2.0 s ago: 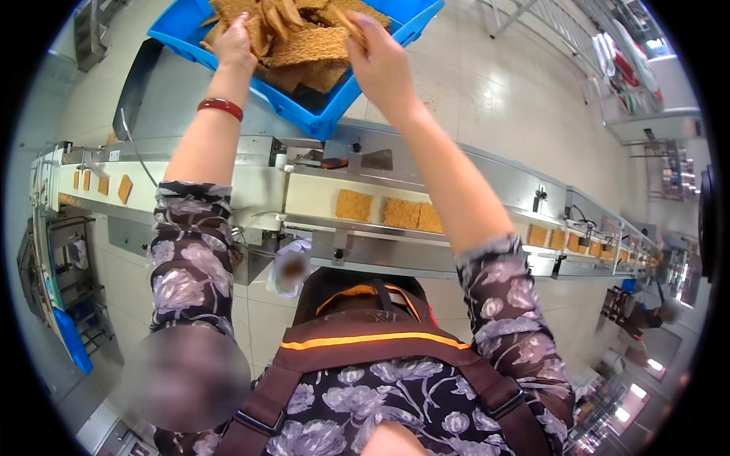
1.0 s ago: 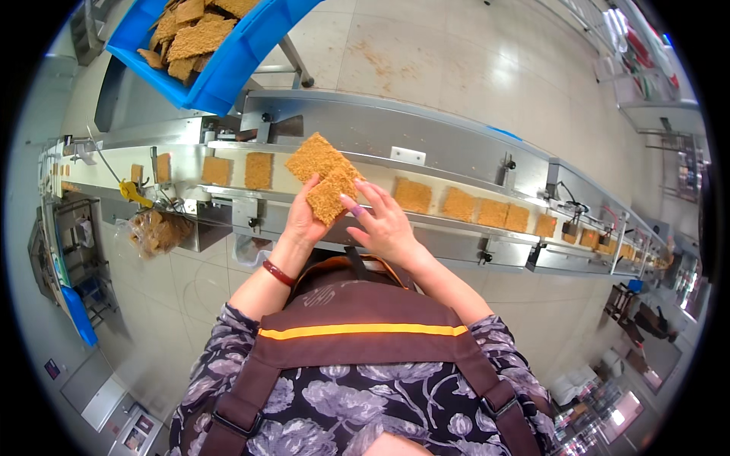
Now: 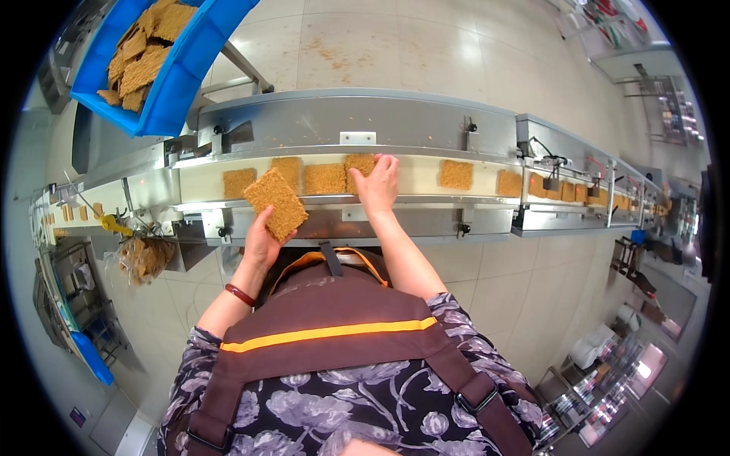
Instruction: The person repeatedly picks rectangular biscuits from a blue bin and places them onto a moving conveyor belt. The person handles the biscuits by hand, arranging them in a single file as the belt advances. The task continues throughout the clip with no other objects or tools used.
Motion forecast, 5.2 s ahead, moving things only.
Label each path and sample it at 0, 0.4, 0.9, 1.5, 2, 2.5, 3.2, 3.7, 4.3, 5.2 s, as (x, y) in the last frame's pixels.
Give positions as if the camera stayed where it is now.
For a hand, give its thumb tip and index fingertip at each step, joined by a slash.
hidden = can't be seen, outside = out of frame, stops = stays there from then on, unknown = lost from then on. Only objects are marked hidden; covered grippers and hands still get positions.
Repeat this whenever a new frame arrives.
stack of golden biscuits: (276, 203) (278, 196) (287, 194) (332, 212) (316, 208) (298, 215) (371, 205) (277, 212) (286, 216) (282, 184)
rectangular golden biscuit: (360, 172) (431, 175) (409, 177) hidden hidden hidden hidden hidden hidden hidden
rectangular golden biscuit: hidden hidden hidden (356, 175) (449, 178) (507, 177) hidden hidden hidden hidden
rectangular golden biscuit: hidden hidden hidden hidden hidden hidden hidden (487, 187) (451, 179) (497, 177)
left hand: (269, 207)/(277, 202) (272, 200)/(280, 196) (279, 198)/(290, 194) (330, 201)/(331, 198) (314, 197)/(315, 194) (295, 205)/(297, 201) (361, 193)/(371, 192) (266, 203)/(276, 198) (275, 209)/(282, 203) (277, 180)/(279, 169)
right hand: (355, 169)/(379, 158) (443, 175)/(457, 171) (415, 168)/(430, 163) (354, 181)/(367, 164) (439, 181)/(462, 167) (492, 183)/(516, 172) (479, 178)/(503, 169) (493, 191)/(516, 175) (453, 174)/(470, 166) (487, 180)/(512, 173)

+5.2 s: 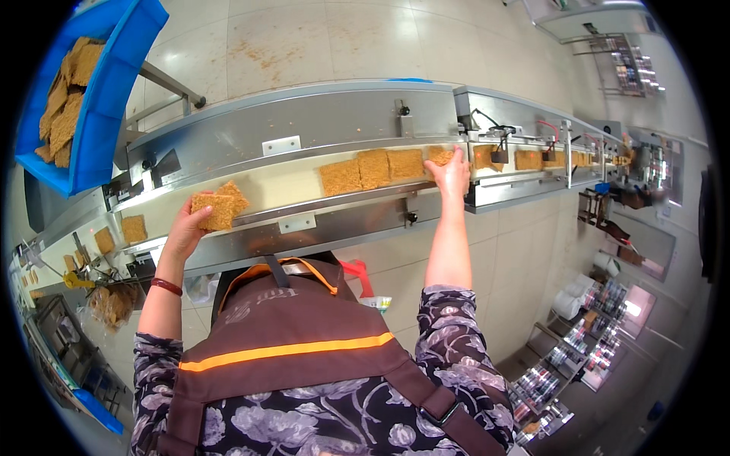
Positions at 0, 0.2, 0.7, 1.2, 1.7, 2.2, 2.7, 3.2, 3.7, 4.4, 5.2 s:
stack of golden biscuits: (216, 209) (225, 210) (256, 203) (279, 220) (320, 210) (387, 218) (369, 221) (265, 225) (271, 206) (148, 241) hidden
rectangular golden biscuit: (441, 157) (460, 176) hidden hidden hidden hidden hidden hidden hidden hidden hidden
rectangular golden biscuit: hidden hidden hidden hidden (515, 160) (456, 192) (440, 159) hidden hidden hidden hidden
rectangular golden biscuit: hidden hidden hidden hidden hidden hidden hidden hidden (275, 207) (365, 168) hidden
left hand: (210, 207)/(211, 193) (218, 208)/(220, 195) (250, 202)/(251, 188) (274, 219)/(277, 204) (315, 208)/(314, 192) (387, 219)/(380, 206) (369, 221)/(363, 205) (258, 222)/(261, 206) (243, 200)/(255, 191) (131, 242)/(138, 237) (74, 117)/(61, 116)
right hand: (430, 162)/(457, 150) (442, 171)/(471, 173) (425, 158)/(436, 172) (503, 169)/(512, 168) (516, 167)/(527, 166) (469, 186)/(468, 180) (447, 146)/(448, 147) (391, 166)/(401, 165) (282, 203)/(291, 189) (365, 171)/(374, 168) (254, 196)/(264, 183)

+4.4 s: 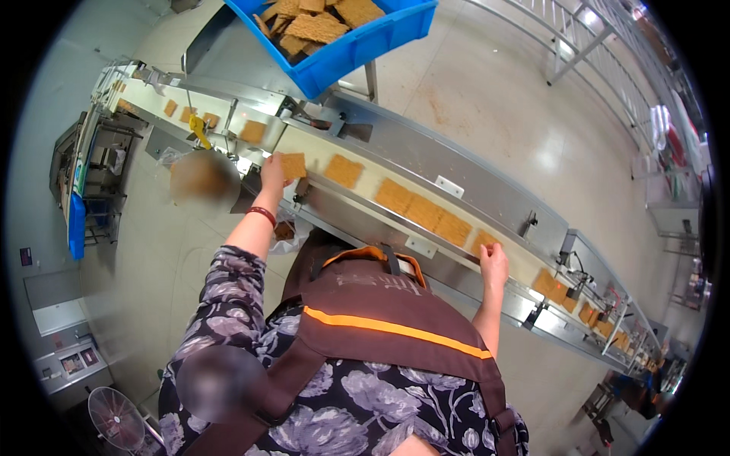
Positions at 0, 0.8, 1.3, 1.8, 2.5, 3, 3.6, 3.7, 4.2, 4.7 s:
few golden biscuits: hidden (332, 33) (319, 31) (343, 160) hidden hidden hidden hidden hidden hidden
rectangular golden biscuit: hidden hidden hidden (378, 177) (470, 238) hidden hidden hidden hidden hidden
stack of golden biscuits: hidden hidden hidden hidden (311, 35) (332, 35) (266, 79) (265, 86) (306, 120) (352, 150)
small golden biscuit: hidden hidden hidden hidden hidden hidden (271, 111) (269, 117) (295, 156) (345, 183)
left hand: (278, 153)/(283, 155) (321, 30)/(305, 18) (302, 50)/(299, 39) (335, 166)/(339, 155) (334, 135)/(338, 122) (335, 46)/(320, 14) (261, 108)/(260, 99) (258, 114)/(260, 104) (285, 149)/(297, 136) (332, 169)/(347, 162)
right hand: (484, 246)/(489, 249) (412, 203)/(423, 201) (400, 187)/(411, 175) (381, 177)/(388, 183) (436, 232)/(445, 241) (410, 216)/(420, 218) (369, 183)/(381, 171) (366, 181)/(377, 168) (400, 214)/(403, 218) (352, 195)/(356, 193)

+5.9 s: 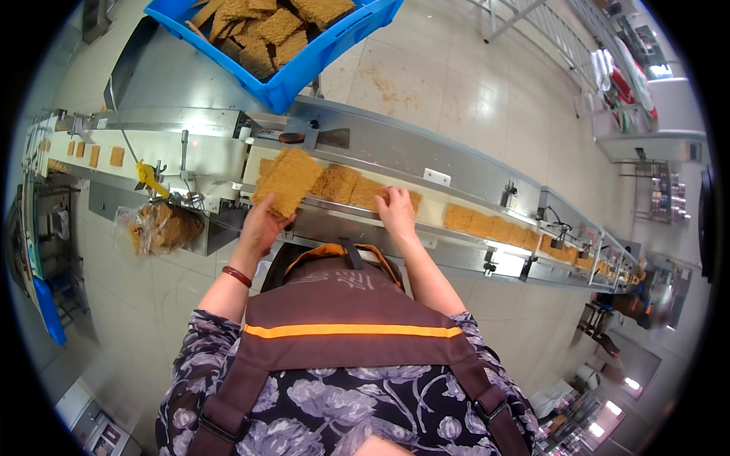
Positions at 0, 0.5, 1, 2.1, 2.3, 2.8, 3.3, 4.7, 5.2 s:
stack of golden biscuits: (287, 182) (307, 192) (344, 196) (353, 202) (358, 205) (360, 201) (350, 194) (245, 173) hidden
rectangular golden biscuit: hidden hidden hidden hidden hidden hidden (426, 206) (358, 200) (375, 210)
left hand: (271, 196)/(277, 189) (288, 202)/(296, 197) (328, 206)/(335, 199) (336, 185)/(348, 189) (341, 187)/(353, 192) (338, 195)/(348, 194) (333, 189)/(340, 188) (232, 167)/(233, 162) (246, 61)/(245, 48)
right hand: (377, 198)/(386, 192) (391, 189)/(404, 183) (424, 210)/(431, 208) (467, 219)/(467, 226) (465, 213)/(476, 210) (378, 215)/(386, 208) (436, 214)/(435, 214) (373, 208)/(374, 208) (388, 218)/(389, 218)

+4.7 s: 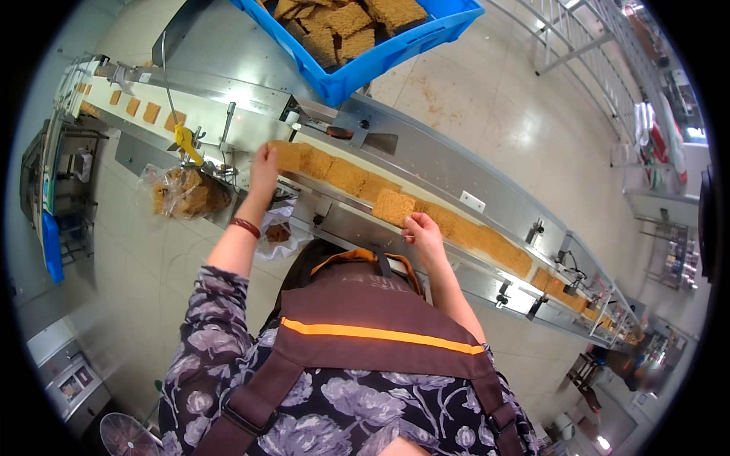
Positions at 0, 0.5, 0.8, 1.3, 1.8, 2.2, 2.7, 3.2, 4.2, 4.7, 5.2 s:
rectangular golden biscuit: (394, 207) (407, 221) (413, 226) (423, 223) (419, 225) (418, 232) (427, 240) (431, 235) (425, 233) (438, 230) (469, 240)
stack of golden biscuits: hidden hidden hidden hidden hidden hidden (342, 35) (361, 35) (321, 10) (266, 94) (295, 111)
left hand: (274, 148)/(276, 142) (314, 46)/(315, 32) (316, 51)/(311, 39) (352, 22)/(346, 23) (374, 39)/(355, 18) (375, 43)/(347, 25) (328, 61)/(332, 57) (370, 28)/(360, 29) (295, 7)/outside (254, 94)/(264, 84) (262, 116)/(291, 89)
right hand: (406, 218)/(406, 218) (418, 231)/(418, 231) (421, 238)/(421, 238) (431, 237)/(430, 237) (428, 239)/(428, 241) (427, 246)/(426, 246) (434, 253)/(434, 253) (438, 247)/(438, 247) (430, 242)/(430, 243) (444, 241)/(444, 242) (476, 252)/(474, 250)

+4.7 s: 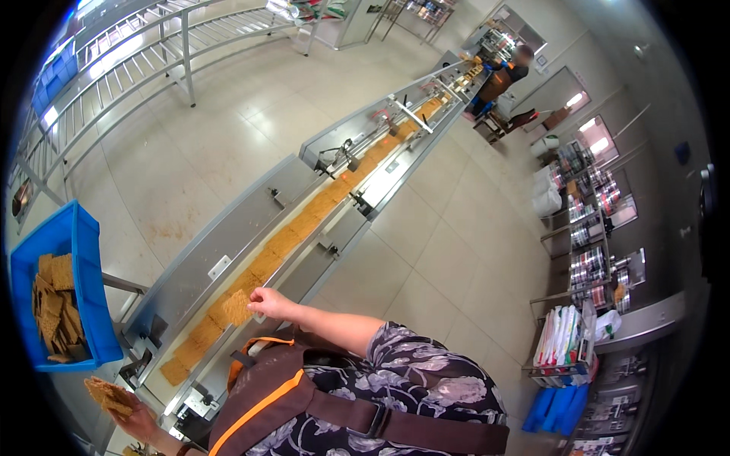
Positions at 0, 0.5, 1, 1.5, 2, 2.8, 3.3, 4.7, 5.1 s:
rectangular golden biscuit: (237, 308) (257, 277) (230, 295) (212, 326) (198, 338) hidden hidden hidden hidden
stack of golden biscuits: (111, 397) (111, 397) (159, 420) (192, 420) (187, 405) (185, 364) (195, 369) (195, 342) (186, 339)
left hand: (108, 405)/(105, 393) (111, 418)/(99, 393) (155, 435)/(149, 419) (182, 429)/(179, 414) (174, 412)/(172, 398) (176, 374)/(175, 365) (177, 376)/(182, 359) (176, 350)/(184, 337) (171, 352)/(173, 342)
right hand: (248, 306)/(252, 303) (268, 275)/(269, 273) (238, 288)/(241, 287) (217, 320)/(220, 317) (195, 358)/(197, 352) (214, 314)/(217, 310) (230, 302)/(234, 298) (194, 335)/(192, 322) (189, 334)/(188, 322)

